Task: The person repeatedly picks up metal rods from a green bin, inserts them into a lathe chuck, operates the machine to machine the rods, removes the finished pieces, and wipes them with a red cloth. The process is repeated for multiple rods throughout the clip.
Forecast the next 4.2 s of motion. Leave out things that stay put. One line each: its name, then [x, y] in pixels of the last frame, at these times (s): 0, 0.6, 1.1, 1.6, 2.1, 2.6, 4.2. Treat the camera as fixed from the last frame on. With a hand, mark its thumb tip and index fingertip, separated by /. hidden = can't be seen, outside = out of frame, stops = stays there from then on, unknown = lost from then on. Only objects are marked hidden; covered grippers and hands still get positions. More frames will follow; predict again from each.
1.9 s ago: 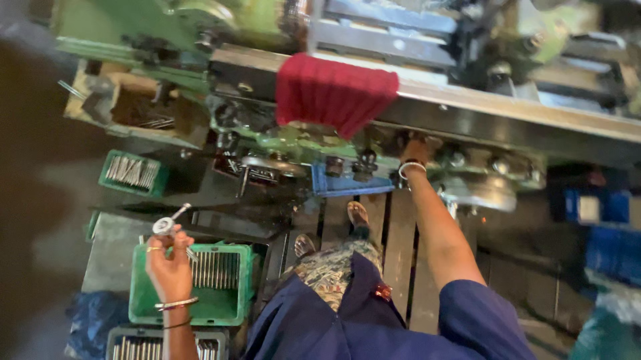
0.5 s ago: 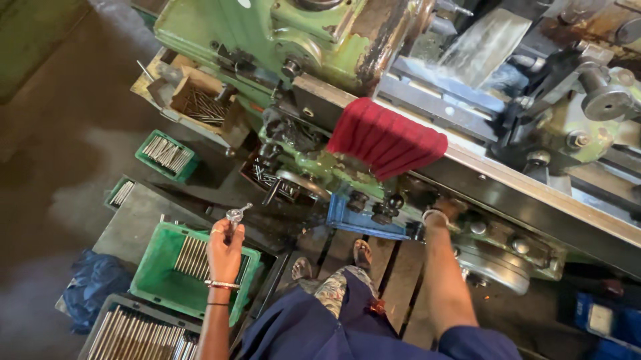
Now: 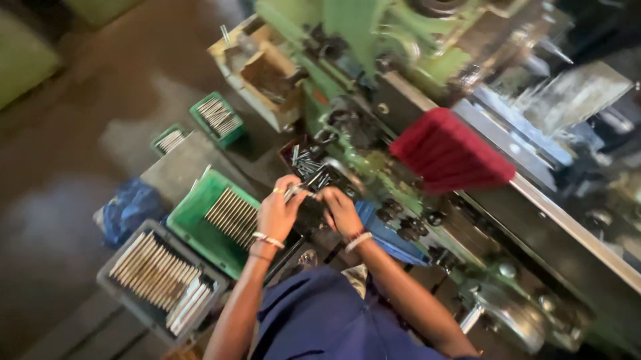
steel rod: [288, 195] hidden hidden [262, 246] [224, 214] [240, 229] hidden
ring-shaped metal drive dog: [296, 189] [250, 196] [283, 181] [267, 217] [291, 193] [313, 205] [306, 171]
small metal key wrench: [314, 195] [266, 192] [293, 178] [273, 206] hidden hidden hidden
left hand: [300, 191]/[290, 180] [248, 195]/[239, 189] [272, 174]/[272, 174] [264, 208]/[269, 218] [231, 215]/[231, 210] [251, 236]/[244, 221] [211, 202]/[216, 194]
right hand: [332, 195]/[324, 203] [271, 186]/[267, 196] [297, 170]/[297, 176] [268, 208]/[275, 202] [302, 191]/[309, 189] [324, 207]/[330, 208] [319, 175]/[322, 177]

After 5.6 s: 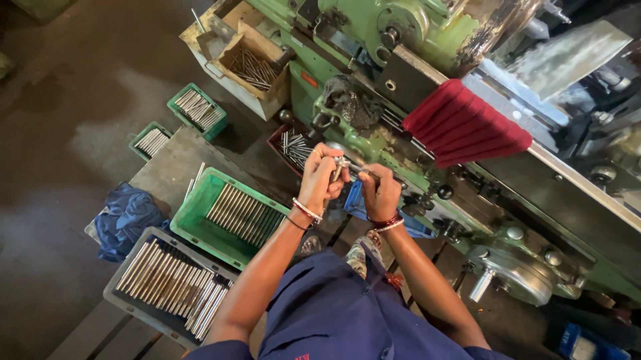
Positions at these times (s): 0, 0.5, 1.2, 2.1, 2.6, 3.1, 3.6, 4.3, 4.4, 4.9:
steel rod: [333, 180] [344, 163] [346, 200] [423, 178] [493, 192] [558, 88] [574, 58] [574, 64] [577, 63] [579, 59]
ring-shaped metal drive dog: [340, 162] [356, 157] [360, 155] [432, 169] [520, 150] [553, 61] [563, 39] [557, 46] [557, 45] [561, 42]
small metal key wrench: [369, 173] [381, 169] [391, 163] [453, 189] [570, 176] outside outside hidden hidden hidden
left hand: [333, 160]/[336, 154] [352, 159]/[351, 145] [370, 155]/[365, 155] [445, 173]/[429, 168] [523, 149]/[512, 152] [559, 72]/[558, 67] [571, 47]/[565, 46] [561, 47]/[554, 52] stops
right hand: [362, 172]/[370, 167] [391, 161]/[378, 176] [397, 167]/[396, 164] [463, 184]/[456, 188] [607, 186]/[586, 189] outside outside outside outside outside

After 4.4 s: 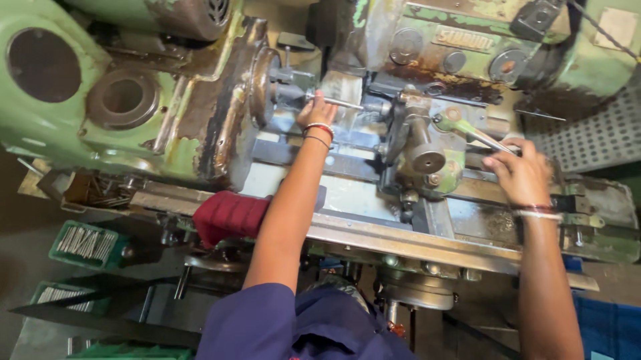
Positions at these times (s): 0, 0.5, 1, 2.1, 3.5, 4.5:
steel rod: [337, 102] [335, 100] [334, 99] [360, 133] hidden hidden
ring-shaped metal drive dog: [309, 96] [309, 94] [306, 94] [332, 129] hidden hidden
tailstock lever with black knob: [488, 140] [470, 149] [482, 146] [476, 148] stops
left hand: [318, 93]/[320, 95] [315, 90]/[317, 93] [310, 96]/[313, 97] [236, 198]/[235, 179] outside outside
right hand: [490, 163]/[495, 164] [466, 176]/[474, 180] [499, 174]/[498, 181] [507, 303]/[492, 298] [290, 307]/[292, 300] [370, 303]/[376, 294]

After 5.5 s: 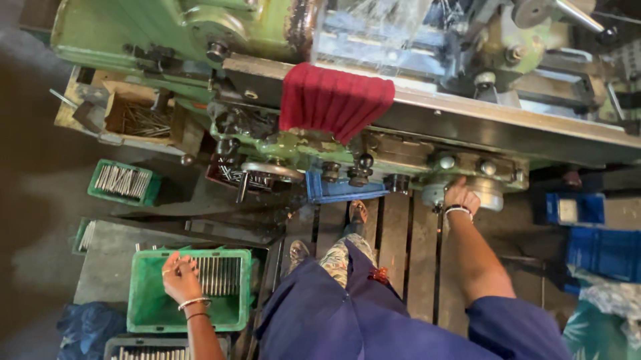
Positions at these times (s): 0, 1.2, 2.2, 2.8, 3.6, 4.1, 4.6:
steel rod: hidden hidden hidden hidden outside [205, 193] [326, 163]
ring-shaped metal drive dog: hidden hidden hidden hidden hidden [284, 173] [331, 158]
left hand: [183, 260]/[176, 252] [247, 231]/[246, 223] outside/[137, 354] [184, 357]/outside outside [197, 190]/[211, 178] [328, 168]/[329, 170]
right hand: [453, 181]/[460, 187] [405, 169]/[412, 170] [371, 167]/[377, 156] [370, 167]/[378, 159] [371, 193]/[374, 188] [291, 182]/[282, 164] [338, 171]/[330, 148]

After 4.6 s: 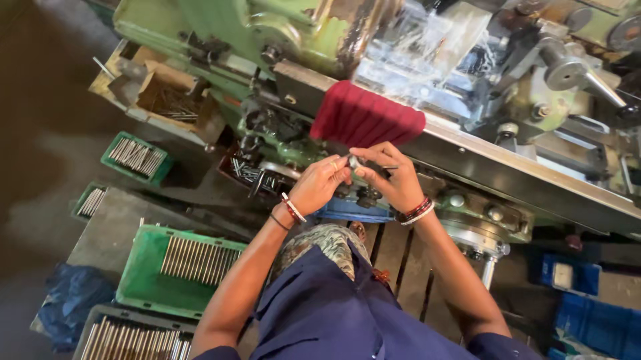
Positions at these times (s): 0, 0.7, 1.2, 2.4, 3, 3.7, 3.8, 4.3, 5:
steel rod: [347, 166] [363, 164] [363, 160] [359, 177] [359, 182] [373, 161] [369, 159] [376, 161] [448, 135]
ring-shaped metal drive dog: [354, 161] [368, 154] [367, 148] [367, 145] [369, 149] [379, 148] [373, 147] [383, 123] [470, 96]
small metal key wrench: hidden [384, 169] [391, 160] [408, 158] [402, 156] [408, 155] [403, 158] [432, 139] [507, 104]
left hand: [348, 170]/[347, 173] [361, 155]/[372, 150] [360, 150]/[372, 144] [352, 142]/[375, 144] [356, 144]/[380, 150] [373, 151]/[384, 141] [379, 154]/[381, 139] [395, 124]/[393, 125] [485, 96]/[476, 98]
right hand: [358, 173]/[356, 151] [386, 166]/[377, 171] [389, 157]/[384, 161] [406, 156]/[406, 156] [411, 166]/[411, 152] [425, 158]/[405, 163] [422, 161]/[401, 169] [447, 139]/[437, 143] [505, 106]/[519, 102]

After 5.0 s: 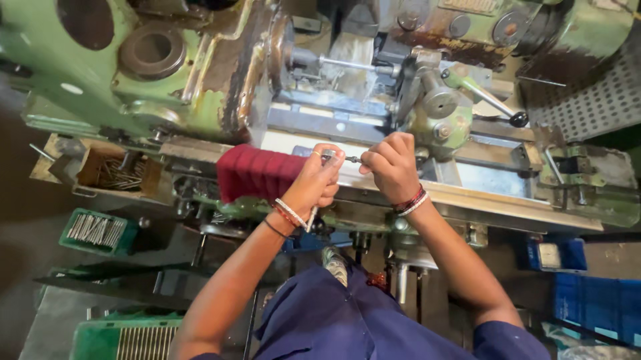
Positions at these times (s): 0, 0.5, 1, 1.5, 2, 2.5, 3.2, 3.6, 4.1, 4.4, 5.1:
steel rod: [348, 64] [348, 64] [348, 64] [348, 64] [348, 64] [347, 64] [339, 86] [342, 88] [339, 80] stops
steel rod: [317, 198] [359, 131] [366, 119] [368, 112] [339, 100] [343, 75] [332, 72] [342, 73] [339, 65] [345, 61] [348, 63]
ring-shaped metal drive dog: [322, 60] [322, 60] [322, 60] [322, 60] [322, 60] [319, 59] [312, 78] stops
ring-shaped metal drive dog: [329, 155] [363, 120] [370, 107] [370, 100] [313, 77] [317, 70] [318, 65] [323, 64] stops
small metal key wrench: [358, 161] [395, 126] [400, 115] [398, 105] hidden hidden hidden hidden hidden hidden hidden
tailstock lever with black knob: [488, 98] [488, 98] [488, 98] [488, 98] [482, 90] [483, 99] [488, 94] [484, 95] [484, 94] [486, 95] [473, 105]
left hand: [340, 155]/[338, 155] [377, 122]/[371, 121] [393, 105]/[382, 103] [390, 95]/[378, 94] [323, 65]/[329, 74] [333, 54]/[329, 57] [324, 61]/[327, 60] [327, 60]/[329, 62] [326, 59]/[325, 58] stops
right hand: [358, 162]/[366, 158] [394, 129]/[399, 127] [404, 110]/[406, 109] [406, 97]/[404, 103] [519, 84]/[515, 97] [488, 107]/[494, 111] [493, 100]/[496, 108] [492, 98]/[495, 108] [491, 98]/[495, 107] [492, 97]/[496, 107] [479, 114]/[489, 120]

